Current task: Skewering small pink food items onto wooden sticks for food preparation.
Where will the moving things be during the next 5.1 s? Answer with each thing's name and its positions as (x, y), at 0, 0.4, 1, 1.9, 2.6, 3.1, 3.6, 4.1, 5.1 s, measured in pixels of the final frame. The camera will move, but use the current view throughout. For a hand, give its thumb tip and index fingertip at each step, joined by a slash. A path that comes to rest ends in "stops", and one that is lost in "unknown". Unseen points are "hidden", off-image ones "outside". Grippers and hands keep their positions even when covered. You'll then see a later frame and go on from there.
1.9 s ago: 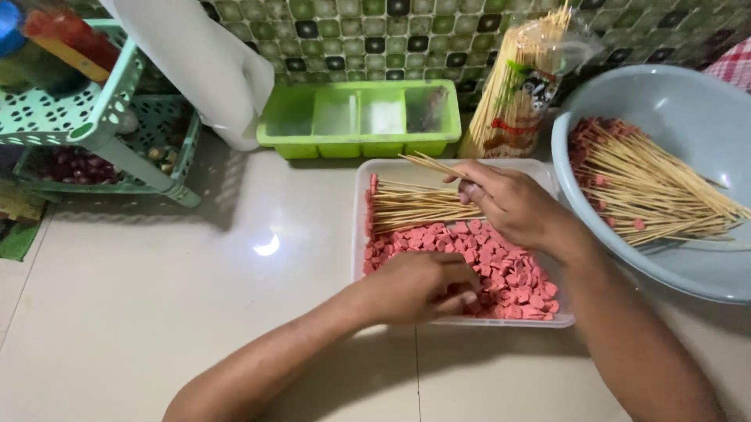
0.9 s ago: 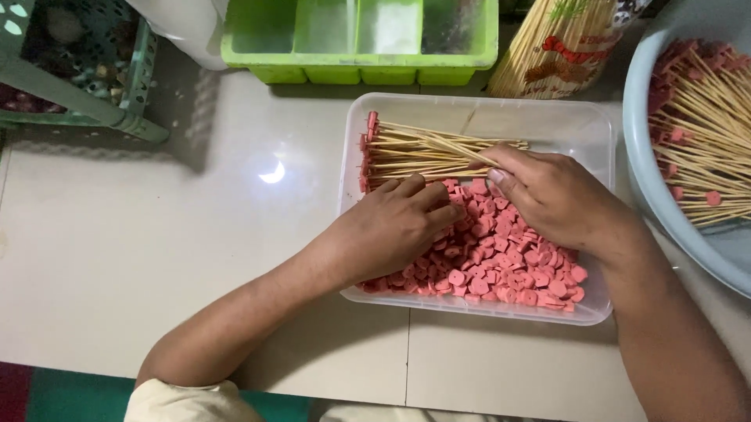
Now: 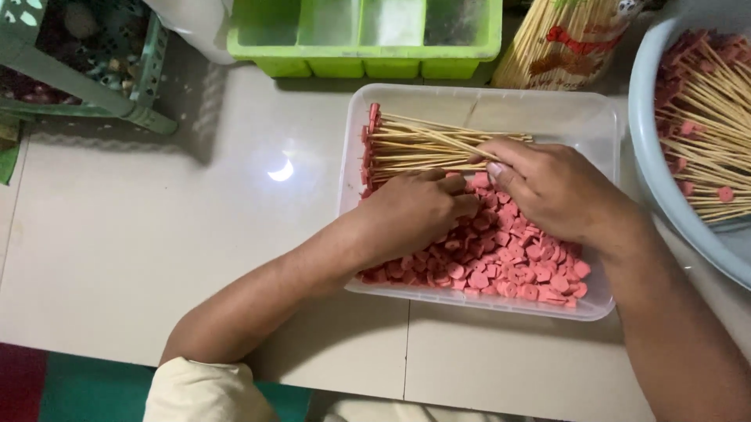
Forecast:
small bunch of wooden skewers: (469, 148) (469, 149) (487, 139) (503, 127) (500, 127) (500, 128) (503, 122) (483, 128) (424, 125)
small pink food slice: hidden hidden (455, 170) (419, 95) (426, 106) (429, 113) (443, 108) (421, 129) hidden
left hand: (446, 210)/(469, 209) (450, 215)/(464, 206) (447, 177)/(451, 164) (412, 109)/(426, 78) (420, 120)/(434, 94) (424, 127)/(437, 102) (389, 99)/(401, 76) (479, 267)/(471, 260) (463, 271)/(466, 261)
right hand: (497, 173)/(476, 147) (497, 173)/(479, 150) (496, 162)/(485, 143) (511, 153)/(516, 136) (509, 154)/(513, 138) (508, 155)/(510, 137) (513, 149)/(513, 138) (504, 152)/(495, 154) (443, 140)/(433, 145)

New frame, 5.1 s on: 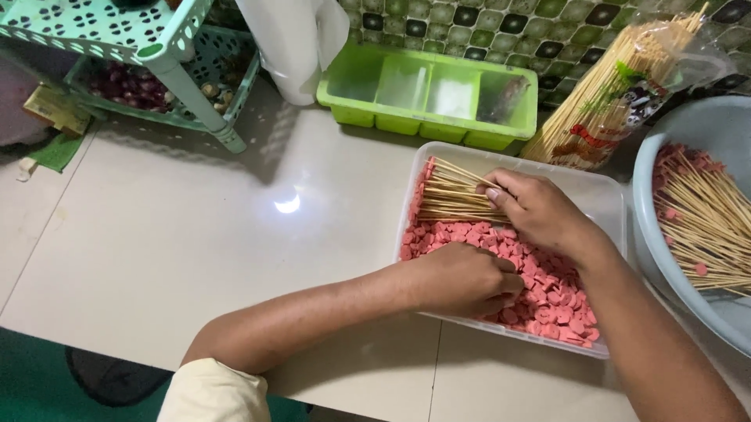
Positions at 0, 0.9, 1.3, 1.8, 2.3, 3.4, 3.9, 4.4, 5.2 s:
small bunch of wooden skewers: (475, 179) (471, 178) (475, 174) (508, 144) (528, 170) (512, 186) (508, 189) stops
left hand: (504, 303)/(505, 296) (503, 303)/(498, 296) (504, 303)/(502, 296) (503, 277)/(506, 268) (477, 273)/(507, 267) (492, 285)/(501, 276) (487, 291)/(511, 285) (493, 293)/(507, 283) (506, 296)/(493, 291)
right hand: (491, 193)/(479, 197) (491, 192)/(476, 193) (493, 191)/(478, 190) (525, 167)/(505, 160) (546, 199)/(523, 189) (533, 209)/(513, 200) (530, 211)/(510, 201) (529, 214)/(510, 204) (524, 214)/(509, 207)

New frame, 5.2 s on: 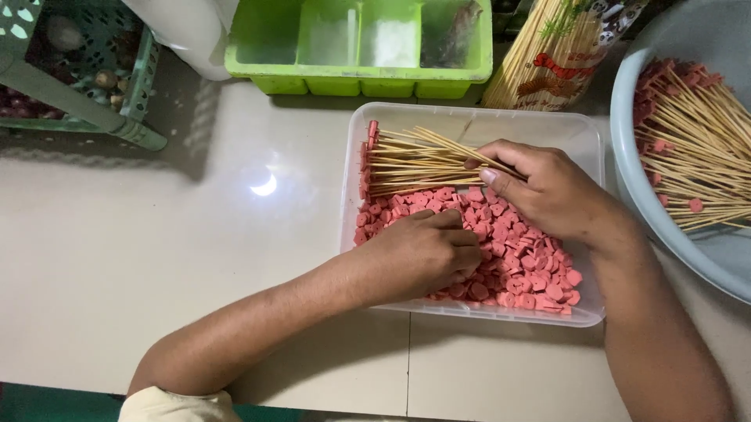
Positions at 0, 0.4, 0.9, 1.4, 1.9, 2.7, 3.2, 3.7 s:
small bunch of wooden skewers: (462, 151) (462, 152) (461, 153) (492, 114) (488, 120) (483, 130) stops
small pink food slice: hidden hidden hidden (454, 162) (405, 95) (406, 99) stops
left hand: (471, 269)/(457, 265) (460, 291)/(487, 257) (454, 283)/(458, 278) (458, 175)/(460, 157) (400, 103)/(411, 74) (409, 116)/(410, 89) stops
right hand: (482, 174)/(467, 166) (484, 175)/(470, 168) (486, 177)/(470, 163) (506, 144)/(489, 127) (508, 145)/(489, 124) (498, 159)/(492, 147) stops

